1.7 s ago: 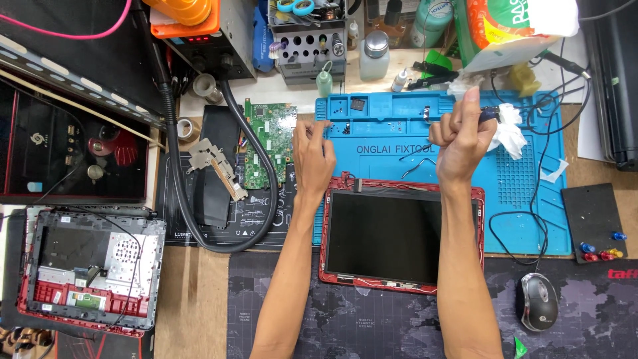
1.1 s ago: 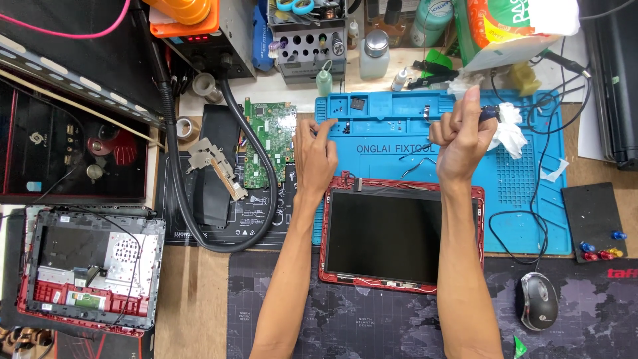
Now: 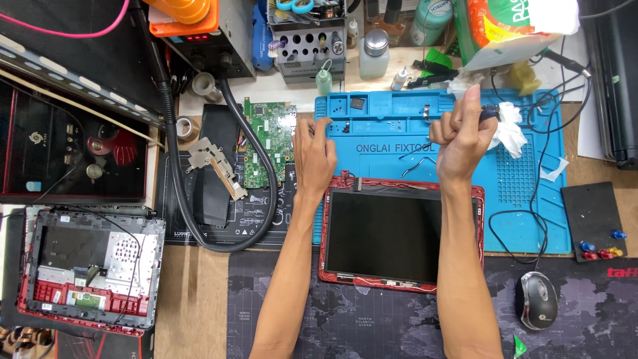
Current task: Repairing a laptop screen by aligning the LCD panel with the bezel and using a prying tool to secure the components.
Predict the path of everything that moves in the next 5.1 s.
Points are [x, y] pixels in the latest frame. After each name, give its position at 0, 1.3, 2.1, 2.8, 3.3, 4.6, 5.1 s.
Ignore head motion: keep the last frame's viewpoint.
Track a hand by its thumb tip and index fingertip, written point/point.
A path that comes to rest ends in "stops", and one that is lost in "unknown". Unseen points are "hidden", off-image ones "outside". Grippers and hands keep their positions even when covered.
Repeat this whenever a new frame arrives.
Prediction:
black precision screwdriver with blue cap: [478, 116] [479, 116] [480, 116] [480, 115] [479, 116] [420, 122] [370, 114]
right hand: [478, 88]/[462, 135] [477, 88]/[463, 135] [478, 88]/[463, 136] [477, 86]/[464, 134] [478, 87]/[464, 135] [424, 102]/[413, 115] [379, 112]/[380, 106]

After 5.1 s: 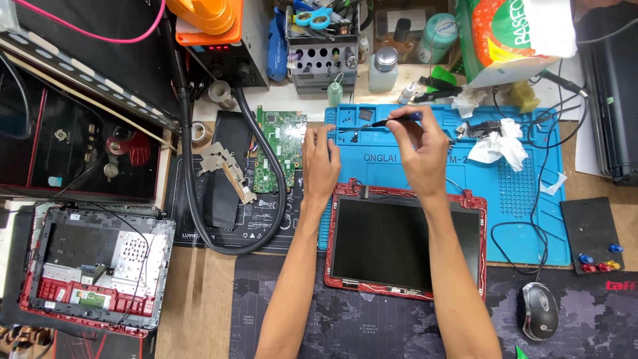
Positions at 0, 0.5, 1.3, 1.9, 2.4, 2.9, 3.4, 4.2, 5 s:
black precision screwdriver with blue cap: [381, 124] [390, 123] [446, 149] [393, 197] [366, 193] [352, 200] [344, 202] hidden hidden
left hand: [328, 142]/[335, 130] [340, 138]/[344, 136] [325, 187]/[329, 174] [334, 206]/[335, 195] [331, 206]/[334, 194] [323, 206]/[332, 196] [325, 208]/[327, 205] [335, 218]/[327, 216] [333, 219]/[328, 210]
right hand: [390, 122]/[391, 116] [398, 120]/[398, 115] [451, 140]/[518, 123] [400, 190]/[435, 175] [375, 187]/[396, 169] [358, 196]/[375, 178] [348, 198]/[359, 182] [302, 233]/[303, 234] [313, 235]/[312, 239]

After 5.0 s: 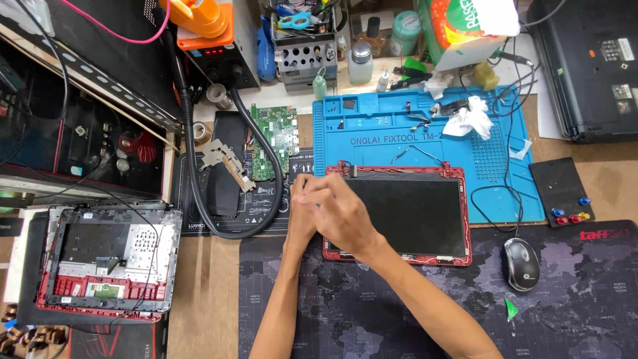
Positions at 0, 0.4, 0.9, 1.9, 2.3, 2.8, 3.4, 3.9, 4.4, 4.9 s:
black precision screwdriver with blue cap: hidden hidden hidden [339, 167] [360, 171] [396, 206] [408, 217] [407, 212] stops
left hand: [326, 198]/[321, 191] [326, 199]/[322, 195] [328, 193]/[325, 194] [328, 191]/[326, 184] [327, 188]/[327, 186] [327, 186]/[328, 190] [314, 181]/[320, 188] [323, 129]/[325, 129] [329, 119]/[328, 121] [325, 119]/[326, 119]
right hand: [306, 199]/[305, 200] [305, 201]/[297, 200] [306, 197]/[300, 193] [338, 163]/[351, 141] [368, 166]/[395, 146] [414, 170]/[410, 160] [401, 188]/[394, 173] stops

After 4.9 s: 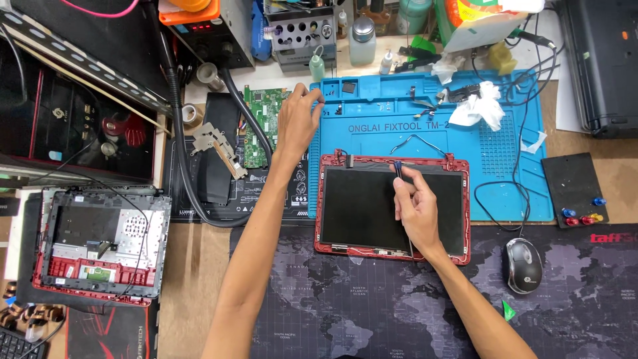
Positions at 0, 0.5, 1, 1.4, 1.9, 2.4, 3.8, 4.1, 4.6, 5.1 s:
left hand: [321, 105]/[321, 105] [320, 109]/[327, 106] [312, 124]/[325, 113] [308, 127]/[317, 104] [317, 127]/[326, 107] [321, 121]/[331, 107] [314, 122]/[323, 102] stops

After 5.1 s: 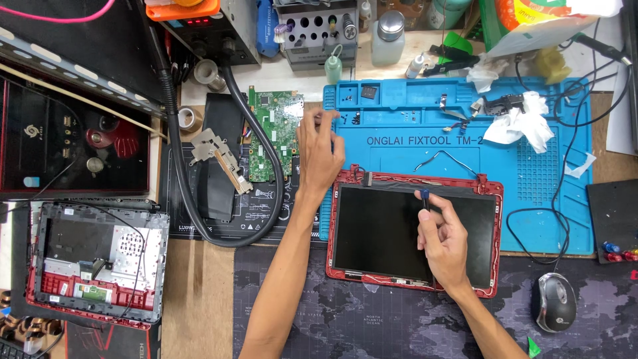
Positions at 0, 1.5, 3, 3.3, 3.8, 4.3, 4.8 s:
black precision screwdriver with blue cap: [430, 235] [430, 234] [435, 243] [438, 245] [506, 273] [510, 274] [512, 272]
left hand: [331, 136]/[340, 118] [338, 122]/[346, 118] [326, 160]/[335, 152] [336, 217]/[336, 196] [334, 167]/[334, 162] [330, 87]/[339, 97] [330, 90]/[340, 94]
right hand: [424, 213]/[419, 194] [425, 213]/[420, 193] [429, 214]/[419, 197] [440, 211]/[424, 232] [525, 246]/[501, 263] [536, 246]/[513, 258] [535, 246]/[513, 259]

